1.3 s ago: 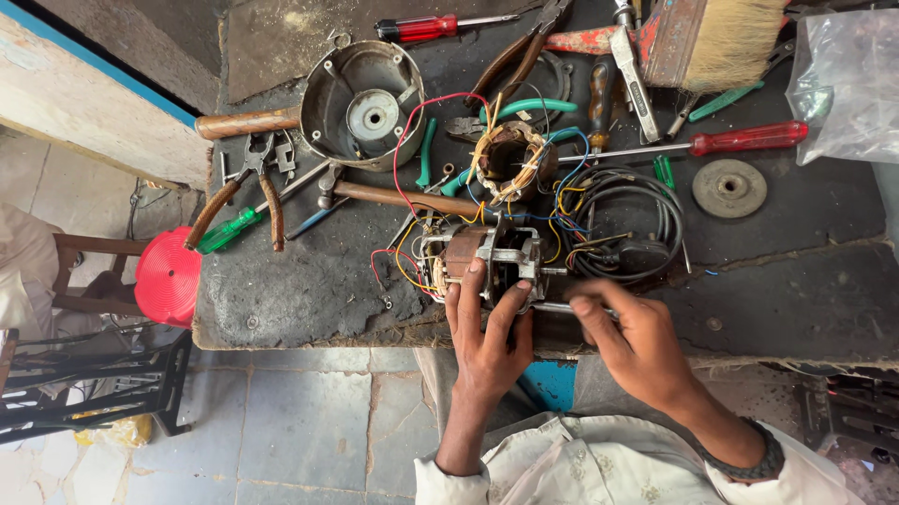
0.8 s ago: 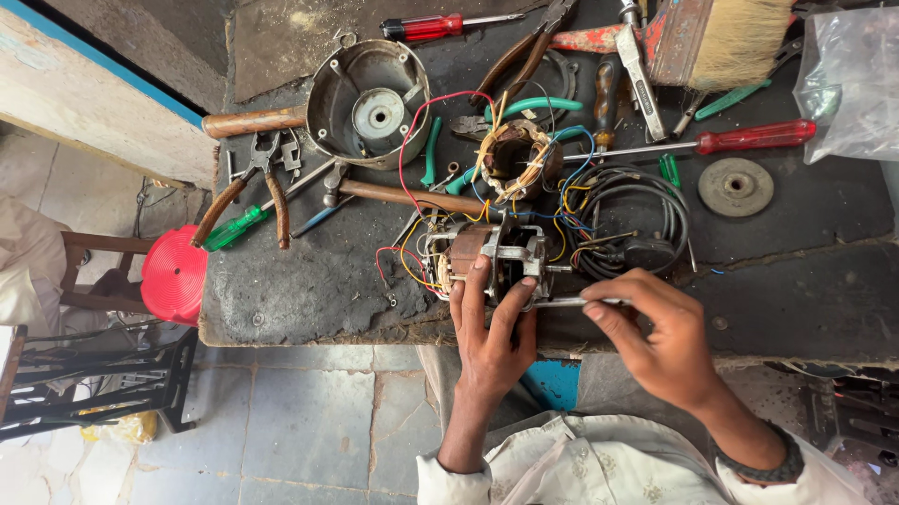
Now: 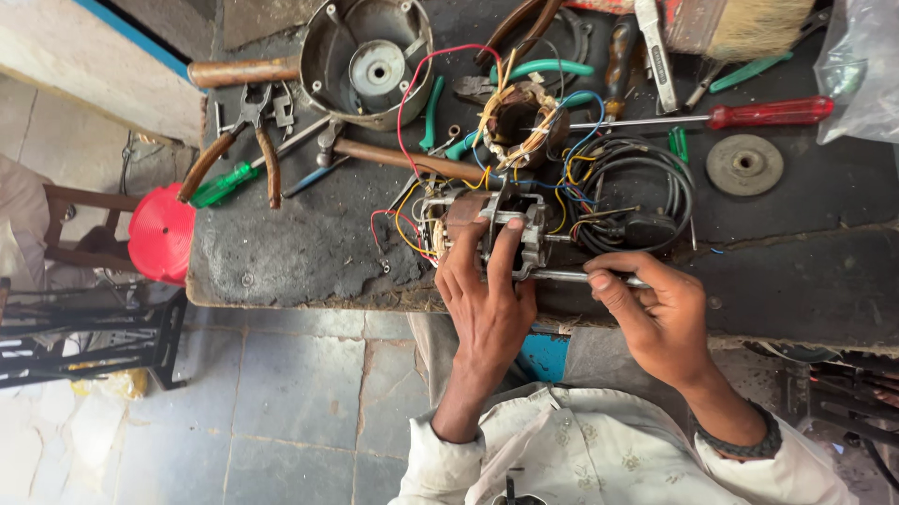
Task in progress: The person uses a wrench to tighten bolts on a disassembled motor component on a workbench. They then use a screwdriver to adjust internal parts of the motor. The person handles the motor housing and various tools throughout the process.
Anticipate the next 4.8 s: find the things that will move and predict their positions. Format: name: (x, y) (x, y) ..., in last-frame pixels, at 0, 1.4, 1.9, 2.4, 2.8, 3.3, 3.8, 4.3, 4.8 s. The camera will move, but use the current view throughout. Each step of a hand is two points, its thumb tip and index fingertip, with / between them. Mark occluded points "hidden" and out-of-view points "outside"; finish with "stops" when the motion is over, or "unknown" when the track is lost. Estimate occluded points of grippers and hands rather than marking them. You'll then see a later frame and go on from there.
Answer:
metal tubular socket wrench: (584, 278) (588, 277) (581, 274) (674, 281) (565, 287) (597, 275) (583, 265) (580, 272) (579, 260)
left hand: (521, 276)/(511, 225) (529, 276)/(514, 233) (531, 275)/(512, 238) (527, 233)/(505, 183) (490, 193)/(508, 192) (490, 196)/(507, 193) (492, 201)/(505, 196) (487, 200)/(508, 197) (506, 222)/(510, 193)
right hand: (597, 280)/(591, 268) (589, 278)/(587, 268) (576, 280)/(578, 259) (657, 266)/(653, 268) (533, 277)/(549, 272) (557, 270)/(562, 270) (558, 264)/(569, 267) (551, 267)/(567, 273) (559, 264)/(563, 288)

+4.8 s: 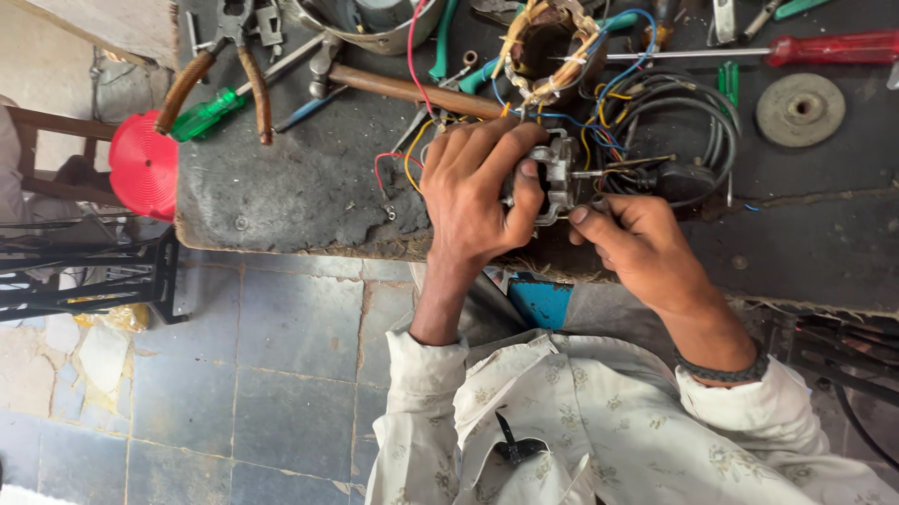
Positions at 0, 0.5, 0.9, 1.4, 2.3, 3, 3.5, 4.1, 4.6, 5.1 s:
metal tubular socket wrench: (601, 210) (609, 214) (610, 215) (601, 227) (642, 204) (627, 199) (794, 171) (746, 194) (728, 197) (731, 207)
silver motor end bracket: (551, 175) (556, 177) (555, 175) (551, 177) (551, 177) (559, 181) (682, 147) (666, 160) (654, 169) (644, 158)
electric motor body with wires: (479, 171) (483, 174) (481, 172) (477, 174) (481, 173) (478, 176) (486, 176) (506, 175) stops
left hand: (529, 163)/(537, 129) (525, 170)/(537, 134) (523, 172)/(538, 134) (533, 172)/(539, 128) (497, 172)/(523, 95) (490, 163)/(516, 96) (490, 160)/(520, 101) (604, 210)/(603, 180) (646, 228)/(638, 202) (658, 215)/(660, 196)
right hand: (580, 215)/(580, 241) (579, 222)/(579, 235) (578, 221)/(582, 230) (574, 224)/(583, 214) (578, 223)/(604, 134) (599, 218)/(595, 135) (689, 204)/(721, 105) (695, 199)/(683, 135) (694, 194)/(670, 138) (677, 184)/(687, 166)

